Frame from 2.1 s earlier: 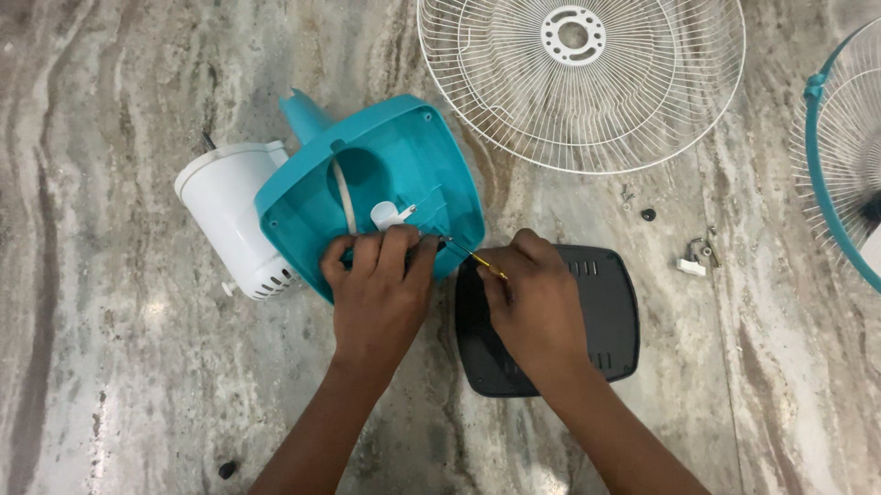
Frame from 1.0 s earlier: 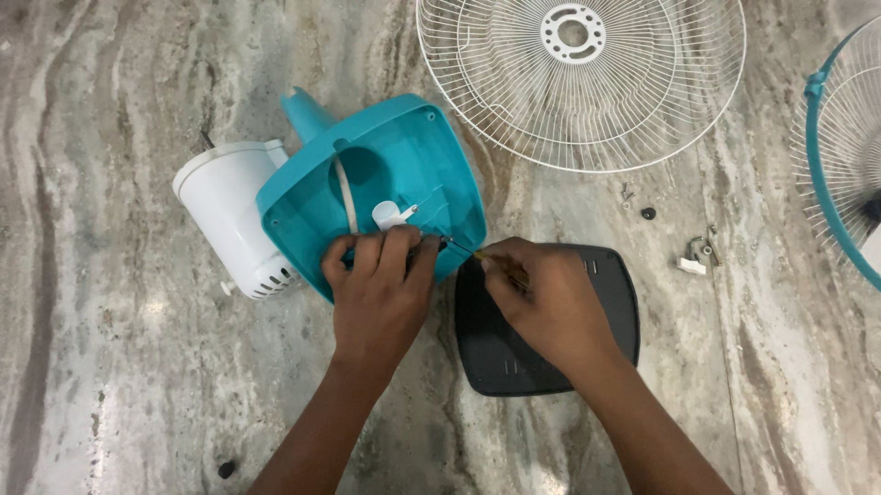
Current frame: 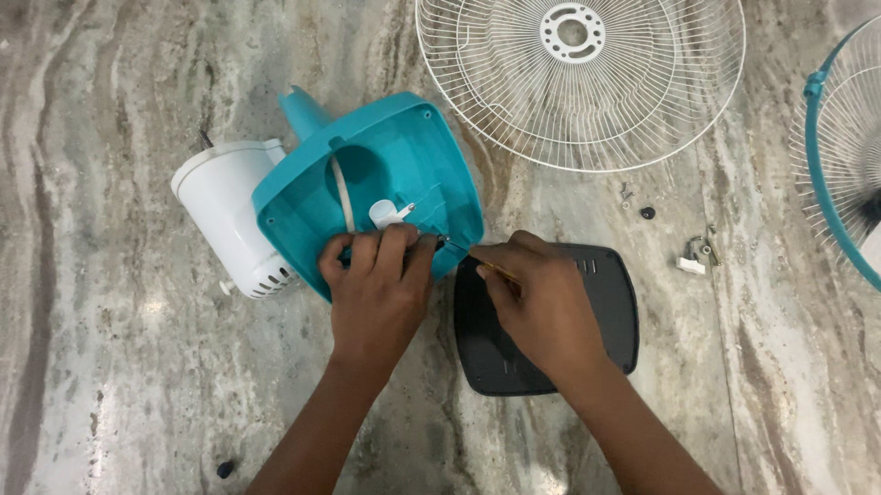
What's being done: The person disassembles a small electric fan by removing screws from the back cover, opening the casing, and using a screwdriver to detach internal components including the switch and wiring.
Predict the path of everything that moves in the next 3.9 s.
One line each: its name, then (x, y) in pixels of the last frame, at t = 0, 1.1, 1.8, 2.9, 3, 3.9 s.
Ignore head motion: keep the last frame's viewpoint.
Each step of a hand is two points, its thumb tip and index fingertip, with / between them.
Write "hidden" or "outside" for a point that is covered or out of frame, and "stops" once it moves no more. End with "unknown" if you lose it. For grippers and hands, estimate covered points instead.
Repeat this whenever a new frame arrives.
teal fan base with white motor: (348, 198) (346, 196) (337, 202) (328, 214) (332, 210) (336, 211)
yellow screwdriver: (487, 263) (483, 256) (488, 261) (519, 212) (513, 226) (625, 212)
left hand: (424, 255)/(427, 238) (421, 251)/(424, 237) (437, 258)/(445, 242) (458, 258)/(459, 252) (464, 258)/(465, 250) (476, 258)/(473, 231)
right hand: (482, 273)/(472, 249) (479, 268)/(473, 241) (481, 270)/(476, 249) (519, 244)/(499, 226) (498, 251)/(486, 236) (606, 236)/(605, 228)

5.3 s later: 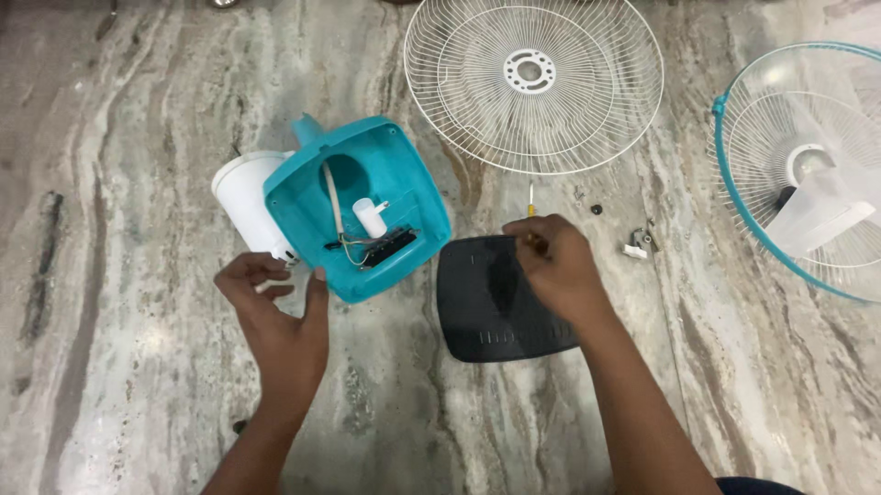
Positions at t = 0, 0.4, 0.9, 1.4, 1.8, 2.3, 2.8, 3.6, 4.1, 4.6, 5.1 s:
teal fan base with white motor: (341, 206) (361, 210) (321, 176) (324, 175) (337, 180) (339, 178) (339, 178) (340, 183) (345, 194) stops
yellow screwdriver: (531, 214) (428, 297) (449, 250) (430, 262) (425, 264) (425, 260) (424, 261) (405, 261) (409, 266) stops
left hand: (324, 267)/(265, 249) (368, 279)/(361, 256) (361, 264)/(357, 237) (368, 269)/(367, 247) (374, 271)/(372, 255) (377, 271)/(374, 256) (377, 272)/(374, 254) (374, 272)/(375, 259) stops
right hand: (521, 248)/(509, 231) (442, 322)/(436, 262) (451, 258)/(447, 246) (432, 279)/(431, 260) (433, 274)/(429, 254) (432, 269)/(432, 250) (433, 269)/(433, 252) (419, 289)/(410, 263) (418, 286)/(413, 261) (435, 292)/(412, 265) (422, 294)/(411, 269)

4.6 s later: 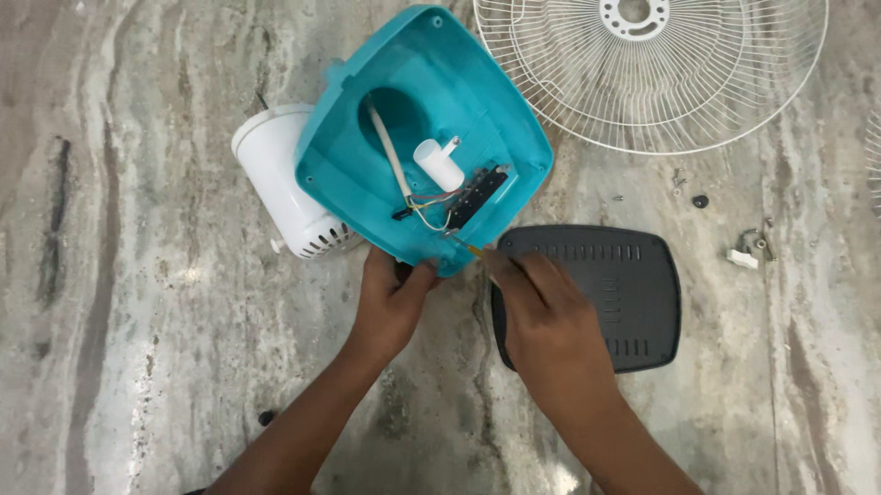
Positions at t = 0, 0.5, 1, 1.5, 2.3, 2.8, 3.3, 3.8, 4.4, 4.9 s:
teal fan base with white motor: (405, 147) (397, 149) (406, 149) (414, 151) stops
yellow screwdriver: (476, 252) (473, 255) (478, 264) (486, 262) (492, 268) (490, 266) (485, 264) (486, 263) (486, 268) (490, 273)
right hand: (510, 291)/(487, 255) (492, 290)/(483, 258) (487, 271)/(487, 284) (494, 280)/(487, 252) (491, 280)/(489, 256) (494, 279)/(492, 260) (494, 278)/(490, 266) (494, 280)/(489, 257) (490, 281)/(486, 266) (484, 290)/(484, 265)

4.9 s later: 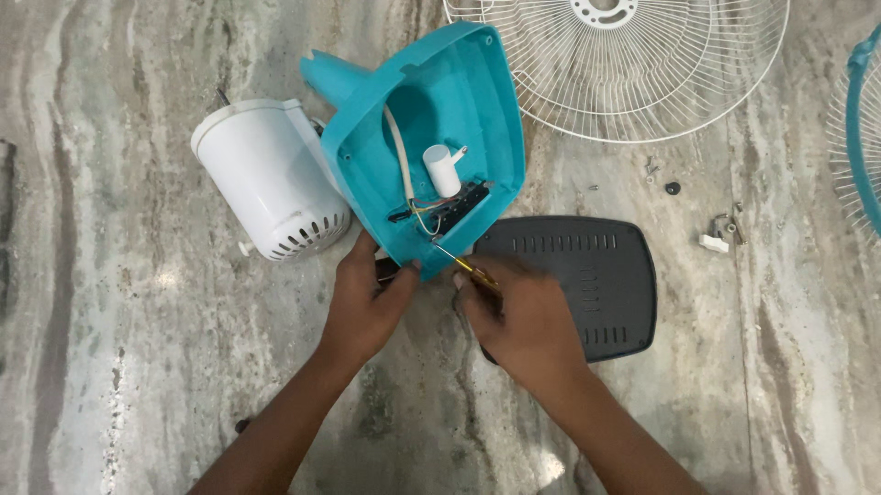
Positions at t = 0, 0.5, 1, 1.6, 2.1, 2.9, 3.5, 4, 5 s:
teal fan base with white motor: (390, 154) (388, 154) (388, 155) (386, 153) (383, 155) (370, 159) stops
yellow screwdriver: (471, 271) (478, 265) (471, 266) (457, 258) (461, 264) (456, 279) (452, 279) stops
left hand: (416, 263)/(411, 224) (415, 265)/(407, 223) (413, 267)/(405, 226) (408, 265)/(405, 227) (425, 295)/(410, 297) (431, 265)/(443, 271) (432, 256)/(433, 271) (427, 262)/(442, 259) (426, 270)/(441, 254)
right hand: (466, 288)/(464, 263) (481, 286)/(472, 254) (478, 280)/(470, 259) (476, 288)/(460, 260) (477, 290)/(463, 253) (461, 292)/(462, 286) (456, 300)/(459, 279) (471, 302)/(465, 295) (461, 303)/(461, 297)

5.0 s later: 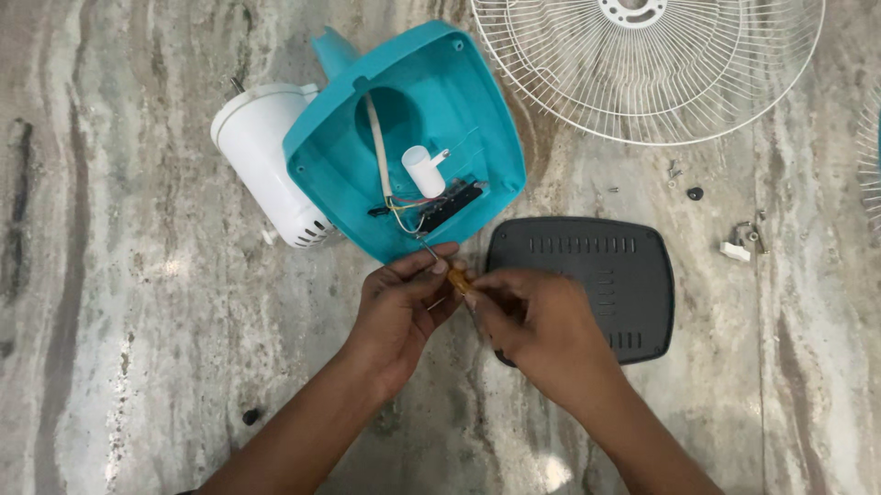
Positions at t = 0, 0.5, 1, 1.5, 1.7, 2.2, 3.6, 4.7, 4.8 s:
yellow screwdriver: (457, 278) (462, 286) (459, 279) (458, 278) (461, 284) (456, 306) hidden hidden hidden
small metal screw: (418, 237) (418, 237) (418, 237) (418, 237) (418, 237) (418, 237) (474, 258) (625, 194) (641, 196)
left hand: (437, 267)/(452, 251) (445, 258)/(451, 262) (442, 259)/(448, 261) (438, 265)/(452, 253) (443, 259)/(449, 263) (434, 276)/(454, 263) (406, 256)/(410, 240) (468, 276)/(468, 265) (478, 286)/(478, 261)
right hand: (472, 302)/(472, 295) (458, 310)/(473, 279) (464, 308)/(475, 282) (467, 308)/(474, 279) (464, 313)/(474, 279) (464, 306)/(472, 278) (478, 269)/(480, 269) (625, 211)/(626, 200) (637, 213)/(638, 201)

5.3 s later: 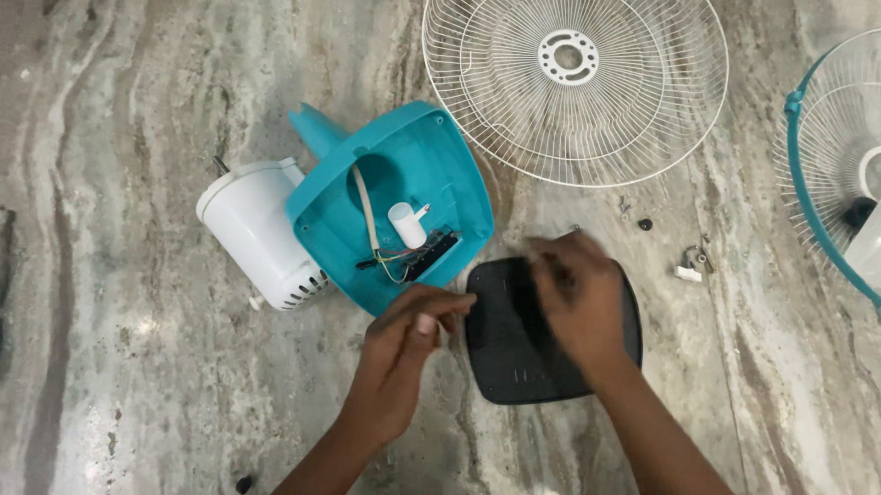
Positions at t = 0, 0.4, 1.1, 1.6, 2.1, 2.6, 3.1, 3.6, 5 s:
teal fan base with white motor: (370, 214) (370, 214) (362, 215) (361, 216) (371, 216) (372, 217) (373, 217) (374, 221) (379, 232)
yellow screwdriver: (438, 334) (417, 290) (481, 246) (486, 247) (485, 247) (487, 248) (477, 245) (473, 250) (476, 263)
left hand: (429, 313)/(465, 294) (366, 298)/(370, 248) (337, 281)/(271, 208) (336, 285)/(275, 217) (341, 284)/(279, 217) (342, 287)/(285, 215) (343, 287)/(294, 211) (342, 290)/(294, 214) (346, 292)/(303, 217)
right hand: (526, 265)/(525, 249) (442, 322)/(437, 291) (503, 269)/(498, 246) (503, 268)/(506, 239) (516, 257)/(506, 243) (516, 258)/(506, 244) (499, 278)/(491, 253) (502, 280)/(486, 254) (490, 280)/(480, 268)

